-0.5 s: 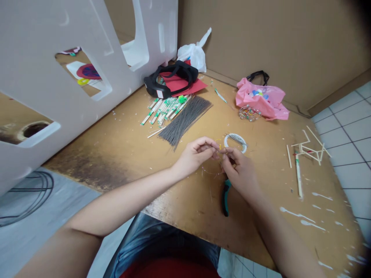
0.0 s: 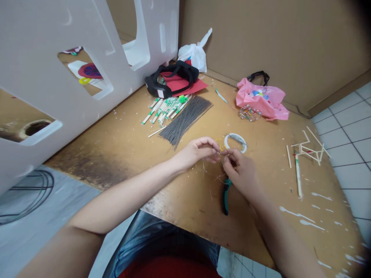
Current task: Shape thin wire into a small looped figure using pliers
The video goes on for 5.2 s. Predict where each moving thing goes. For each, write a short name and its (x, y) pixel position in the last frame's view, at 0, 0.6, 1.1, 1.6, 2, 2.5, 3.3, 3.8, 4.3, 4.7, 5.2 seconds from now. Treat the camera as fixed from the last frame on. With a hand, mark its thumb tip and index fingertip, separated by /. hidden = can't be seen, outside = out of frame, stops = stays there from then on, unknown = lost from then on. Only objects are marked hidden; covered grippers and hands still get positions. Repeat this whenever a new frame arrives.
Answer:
left hand: (218, 151)/(218, 150) (221, 150)/(216, 149) (222, 148)/(215, 148) (223, 153)/(217, 149) (221, 155)/(221, 156) (222, 155)/(220, 157) (221, 151)/(219, 157) (216, 154)/(215, 159) (219, 154)/(217, 158) stops

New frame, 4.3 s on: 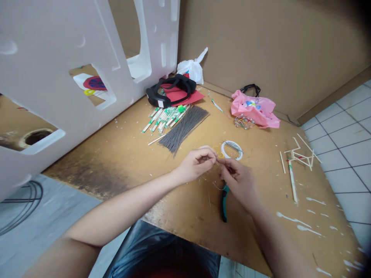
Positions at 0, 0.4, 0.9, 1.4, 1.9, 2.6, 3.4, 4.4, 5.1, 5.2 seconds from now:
green-handled needle-nose pliers: (226, 190) (226, 190) (226, 190) (228, 188) (233, 190) (241, 180) stops
thin looped wire figure: (216, 171) (215, 173) (215, 173) (211, 170) (210, 170) (217, 169) (219, 164) (223, 169) stops
left hand: (217, 161)/(215, 165) (217, 156)/(217, 162) (217, 157)/(216, 163) (213, 154)/(214, 160) (214, 154)/(213, 160) (217, 158)/(217, 164) (215, 164)/(215, 164) (215, 164)/(220, 159) stops
right hand: (222, 167)/(216, 160) (222, 168)/(216, 160) (221, 169)/(215, 168) (231, 190)/(235, 178) (237, 203)/(238, 183) (220, 168)/(216, 160) (224, 160)/(220, 154) (225, 161)/(224, 163) (225, 162)/(221, 159) (224, 163)/(220, 161)

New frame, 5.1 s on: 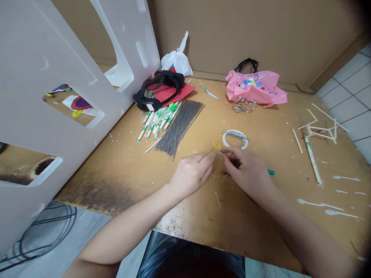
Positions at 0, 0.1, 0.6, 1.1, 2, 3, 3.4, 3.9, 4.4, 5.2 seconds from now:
thin looped wire figure: (221, 164) (221, 164) (217, 169) (217, 170) (222, 175) (219, 170) (219, 170) (220, 170) (223, 172) (224, 174)
left hand: (211, 162)/(216, 156) (212, 162)/(216, 156) (213, 153)/(211, 157) (214, 151)/(210, 155) (218, 159)/(211, 162) (215, 165)/(216, 168) (214, 165)/(216, 168) (214, 166)/(215, 169) (215, 168)/(220, 170) (216, 168)/(221, 168)
right hand: (225, 156)/(221, 153) (224, 157)/(220, 156) (224, 159)/(218, 158) (221, 160)/(217, 163) (254, 181)/(248, 174) (227, 163)/(224, 167) (226, 163)/(219, 160) (227, 164)/(218, 157) (228, 164)/(223, 166) (229, 164)/(224, 161)

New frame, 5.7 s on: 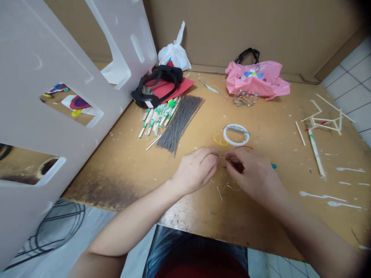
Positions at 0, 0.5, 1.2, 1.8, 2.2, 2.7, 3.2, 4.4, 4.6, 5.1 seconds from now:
green-handled needle-nose pliers: (248, 168) (248, 168) (248, 168) (248, 168) (248, 168) (248, 168) (273, 168) (243, 171) (245, 171) (247, 173)
thin looped wire figure: (225, 171) (226, 169) (228, 168) (226, 175) (226, 173) (228, 178) (220, 175) (216, 179) (218, 179) (220, 181)
left hand: (215, 162)/(218, 163) (216, 163)/(219, 163) (219, 164)/(222, 156) (218, 162)/(213, 166) (217, 162)/(213, 165) (220, 165)/(216, 167) (214, 164)/(212, 166) (214, 163)/(215, 167) stops
right hand: (230, 161)/(227, 162) (231, 161)/(224, 155) (231, 159)/(225, 159) (226, 162)/(218, 163) (240, 162)/(235, 151) (256, 188)/(250, 164) (282, 176)/(277, 166) (262, 176)/(255, 169) (263, 176)/(257, 170) (261, 180)/(261, 176)

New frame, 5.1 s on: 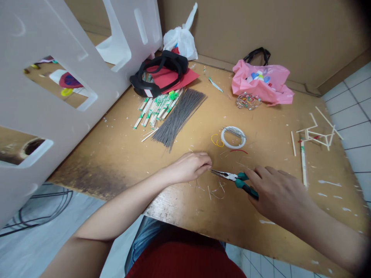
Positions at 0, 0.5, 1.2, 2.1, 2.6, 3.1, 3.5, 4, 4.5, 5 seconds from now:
green-handled needle-nose pliers: (239, 180) (242, 181) (244, 180) (256, 181) (257, 180) (262, 173) (256, 175) (239, 172) (236, 168) (231, 169)
thin looped wire figure: (212, 181) (215, 183) (218, 177) (220, 175) (223, 170) (221, 162) (214, 160) (210, 161) (210, 162) (207, 162)
left hand: (210, 166)/(210, 169) (212, 166)/(212, 169) (213, 162)/(212, 165) (213, 169)/(220, 169) (215, 160)/(217, 159) (212, 151)/(212, 153) (206, 144)/(207, 152) (207, 147)/(204, 154) (210, 147)/(206, 159) (207, 146)/(202, 159)
right hand: (250, 186)/(251, 182) (254, 191)/(249, 183) (257, 191)/(252, 185) (272, 191)/(259, 179) (272, 191)/(261, 179) (271, 185)/(262, 171) (263, 186)/(259, 169) (243, 183)/(241, 168) (240, 177)/(242, 164) (235, 175)/(238, 163)

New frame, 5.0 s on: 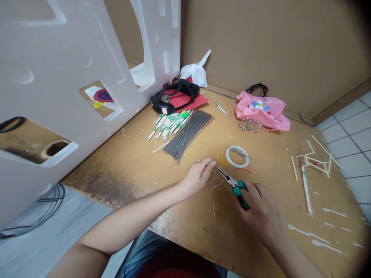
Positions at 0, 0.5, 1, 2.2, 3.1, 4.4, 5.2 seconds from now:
thin looped wire figure: (215, 178) (215, 177) (211, 167) (221, 178) (224, 194) (237, 202) (230, 200)
left hand: (216, 162)/(210, 174) (216, 162)/(211, 174) (210, 154)/(207, 165) (216, 158)/(213, 169) (227, 176)/(223, 188) (227, 198)/(232, 199) (234, 191)/(231, 195)
right hand: (240, 194)/(242, 181) (244, 193)/(244, 182) (242, 199)/(241, 185) (237, 187)/(229, 178) (236, 190)/(231, 187) (242, 189)/(234, 195) (239, 189)/(233, 193)

